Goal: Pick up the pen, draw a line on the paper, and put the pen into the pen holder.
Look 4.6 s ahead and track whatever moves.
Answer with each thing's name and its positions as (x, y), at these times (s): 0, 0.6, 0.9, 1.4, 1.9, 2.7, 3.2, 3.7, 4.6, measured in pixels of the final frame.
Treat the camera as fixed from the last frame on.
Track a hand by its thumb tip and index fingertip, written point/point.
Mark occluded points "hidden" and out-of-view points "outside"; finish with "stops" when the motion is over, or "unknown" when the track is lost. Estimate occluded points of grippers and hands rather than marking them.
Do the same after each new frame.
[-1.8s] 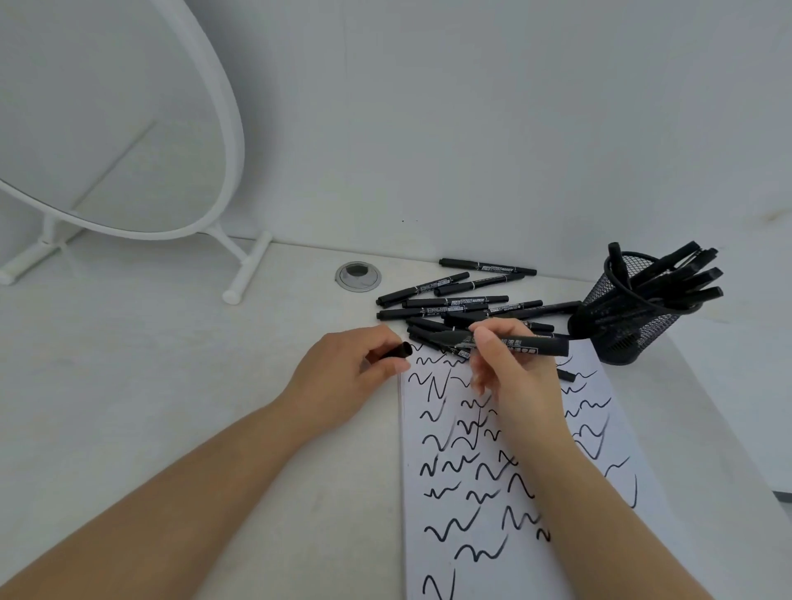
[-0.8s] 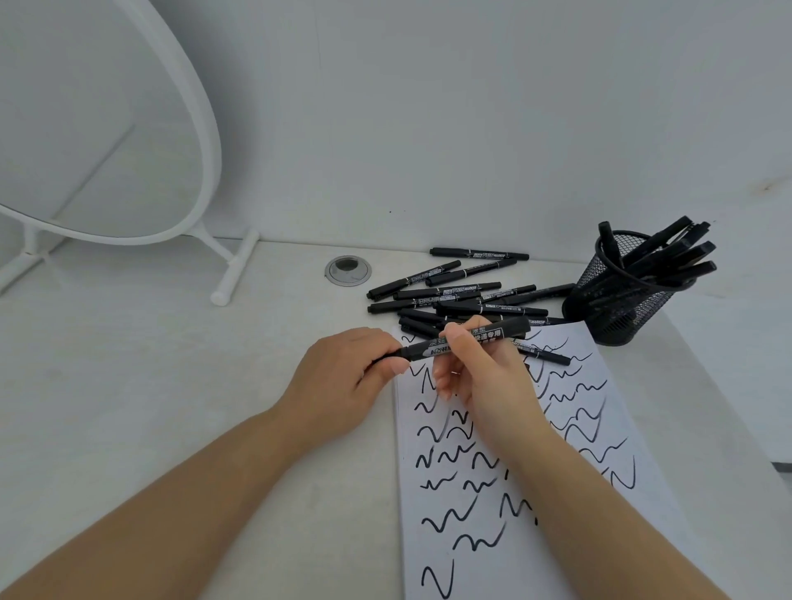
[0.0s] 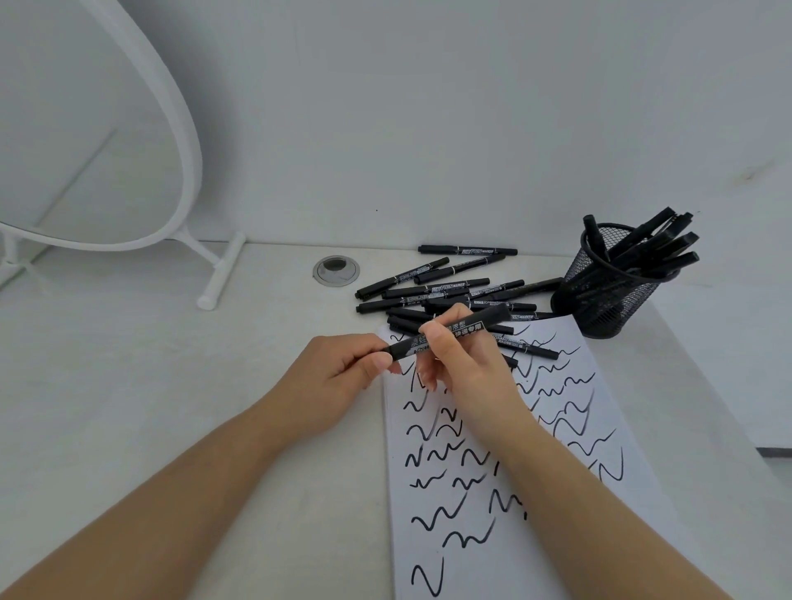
black marker pen: (443, 334) (511, 355) (675, 256) (709, 196) (646, 229) hidden hidden hidden hidden
black marker pen: (486, 291) (486, 291) (486, 291) (486, 291) (489, 275) (537, 245) (604, 345) (601, 476) (588, 534)
left hand: (386, 352)/(401, 369) (502, 344)/(485, 346) (531, 242)/(533, 252) (500, 285)/(486, 284) (496, 275)/(483, 274) (548, 243)/(554, 240) (539, 357)/(534, 349) (522, 501)/(512, 590) (425, 440)/(435, 478)
right hand: (425, 322)/(429, 340) (504, 361)/(505, 351) (649, 249)/(667, 231) (688, 192)/(732, 162) (634, 221)/(666, 161) (616, 216)/(616, 206) (666, 308)/(635, 336) (607, 434)/(588, 495) (527, 526)/(546, 559)

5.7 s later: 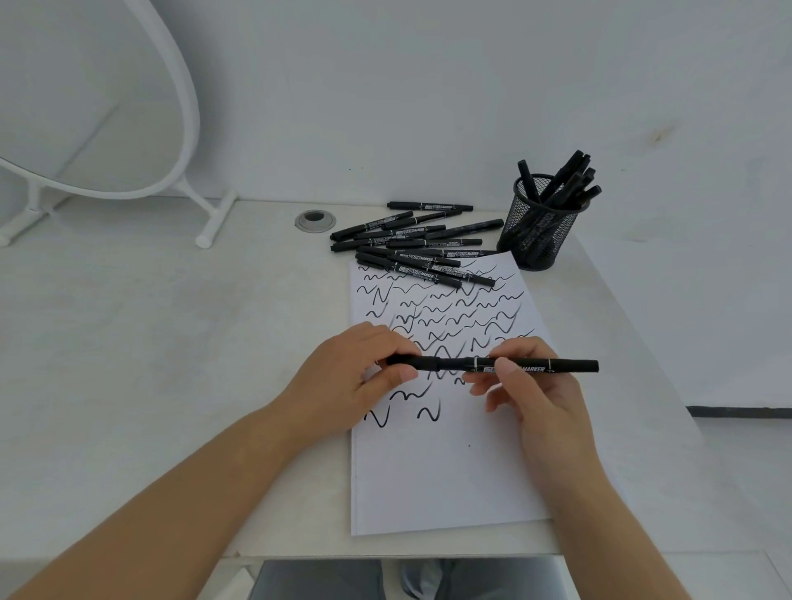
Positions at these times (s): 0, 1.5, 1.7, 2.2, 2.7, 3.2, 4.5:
black marker pen: (495, 364) (463, 360) (471, 334) (536, 217) (599, 146) (546, 179) hidden
black marker pen: (465, 230) (465, 230) (465, 230) (465, 230) (465, 230) (465, 225) (546, 353)
left hand: (413, 362)/(425, 356) (405, 353)/(409, 365) (430, 316)/(420, 321) (483, 235)/(478, 209) (449, 220)/(439, 222) (447, 224)/(439, 222) (486, 350)/(472, 359)
right hand: (497, 364)/(489, 361) (495, 364)/(498, 360) (481, 339)/(475, 334) (530, 234)/(529, 216) (609, 133)/(648, 80) (543, 171)/(539, 153) (510, 316)/(518, 356)

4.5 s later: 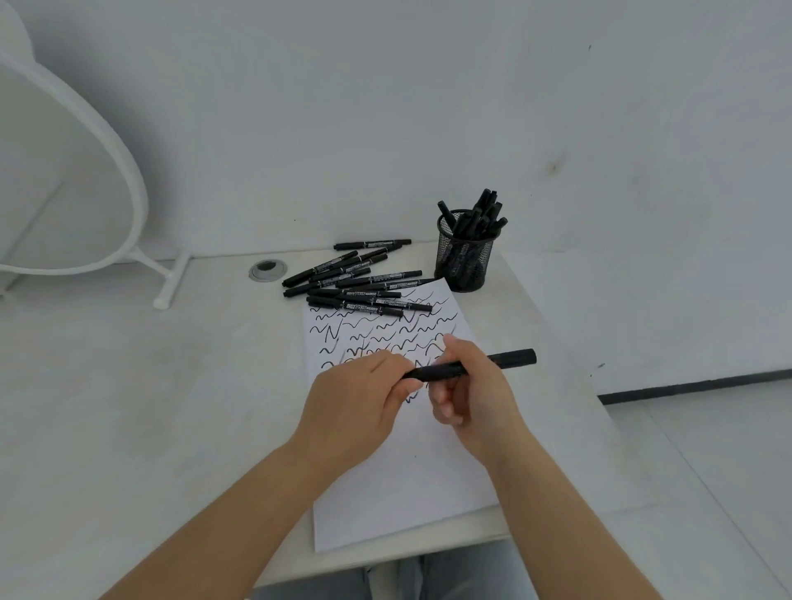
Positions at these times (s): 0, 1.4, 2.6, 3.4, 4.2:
black marker pen: (464, 367) (528, 374) (463, 384) (441, 367) (423, 378)
left hand: (413, 373)/(407, 381) (312, 341)/(331, 370) (341, 363)/(341, 388) (377, 382)/(381, 382) (374, 383)/(376, 397)
right hand: (435, 340)/(441, 374) (499, 350)/(491, 372) (421, 374)/(435, 384) (437, 357)/(434, 367) (417, 373)/(416, 379)

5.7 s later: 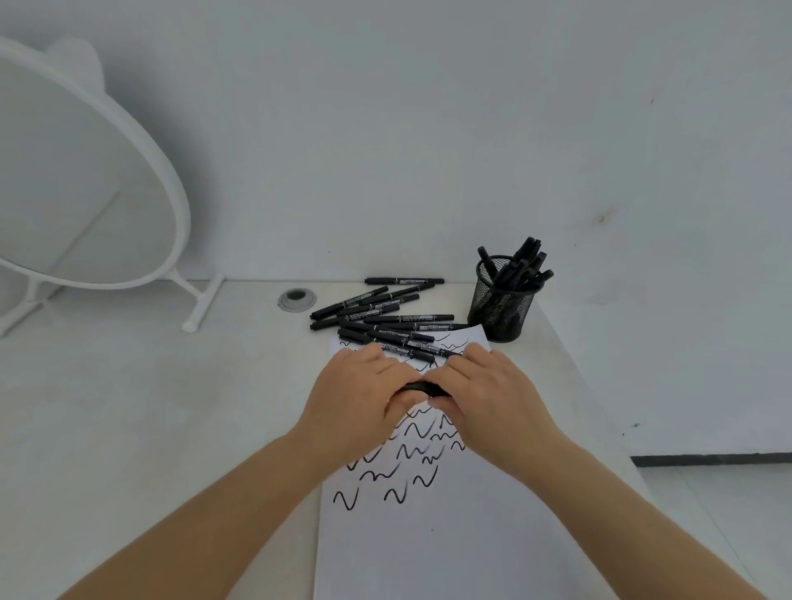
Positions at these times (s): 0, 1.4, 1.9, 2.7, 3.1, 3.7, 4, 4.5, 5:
black marker pen: (427, 388) (502, 258) hidden hidden hidden hidden hidden hidden hidden
black marker pen: (386, 345) (397, 356) (387, 330) (546, 352) (514, 415) (521, 437) (551, 431) (492, 428) (464, 433)
left hand: (426, 390)/(416, 389) (373, 352)/(369, 343) (365, 337)/(361, 332) (423, 393)/(405, 409) (398, 402)/(382, 427) (392, 416)/(380, 441) (389, 414)/(383, 437) (400, 430)/(405, 437) (408, 438)/(410, 444)
right hand: (428, 406)/(434, 394) (505, 252)/(501, 227) (493, 263)/(487, 247) (538, 336)/(523, 356) (484, 409)/(490, 424) (492, 440)/(492, 445) (511, 417)/(516, 422) (487, 420)/(480, 425) (468, 425)/(468, 431)

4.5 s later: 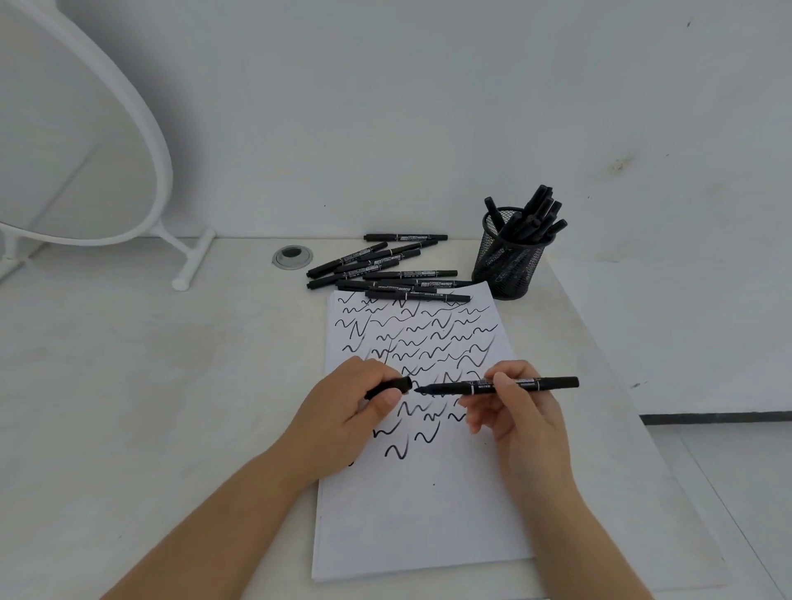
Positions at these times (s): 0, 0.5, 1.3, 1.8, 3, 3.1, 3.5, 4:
black marker pen: (497, 386) (468, 391) (460, 404) (441, 370) (510, 197) (502, 211) hidden hidden
black marker pen: (417, 296) (417, 296) (417, 296) (417, 296) (423, 300) (422, 300) (415, 268) (487, 302)
left hand: (401, 388)/(406, 395) (409, 396)/(411, 402) (412, 402)/(410, 413) (403, 369)/(401, 382) (389, 290)/(388, 281) (388, 290)/(388, 281) (375, 271)/(373, 268) (433, 325)/(422, 342)
right hand: (493, 377)/(484, 383) (472, 383)/(472, 388) (437, 406)/(446, 404) (468, 367)/(484, 337) (517, 172)/(512, 152) (508, 182)/(498, 174) (514, 185)/(505, 168) (470, 288)/(446, 314)

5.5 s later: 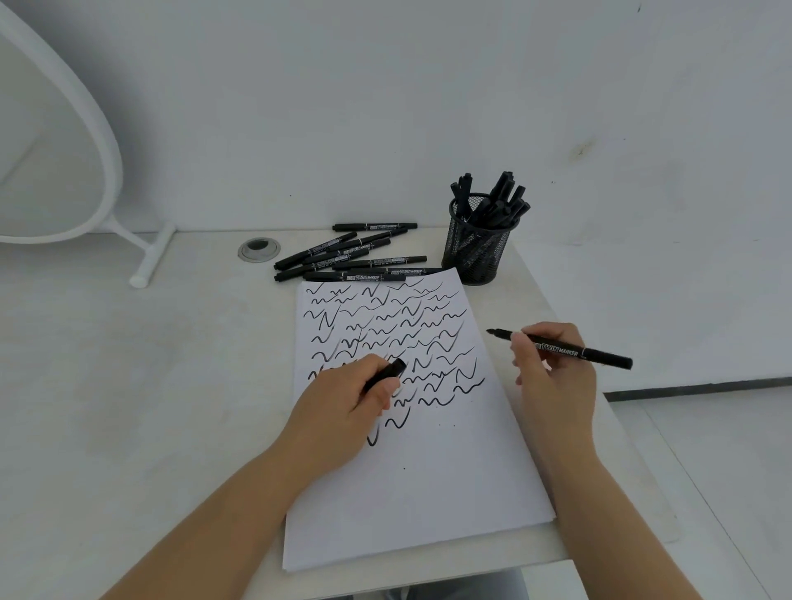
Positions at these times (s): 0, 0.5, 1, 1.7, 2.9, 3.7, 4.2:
black marker pen: (559, 348) (507, 361) (467, 376) (452, 380) (421, 313) (494, 166) (467, 198)
left hand: (392, 376)/(391, 392) (400, 383)/(400, 395) (410, 400)/(419, 394) (401, 390)/(410, 396) (416, 331)/(408, 329) (327, 266)/(331, 262) (321, 260)/(320, 254)
right hand: (515, 334)/(522, 337) (490, 347)/(473, 362) (457, 368)/(461, 379) (432, 382)/(435, 380) (430, 310)/(431, 307) (495, 164)/(506, 104) (467, 203)/(466, 176)

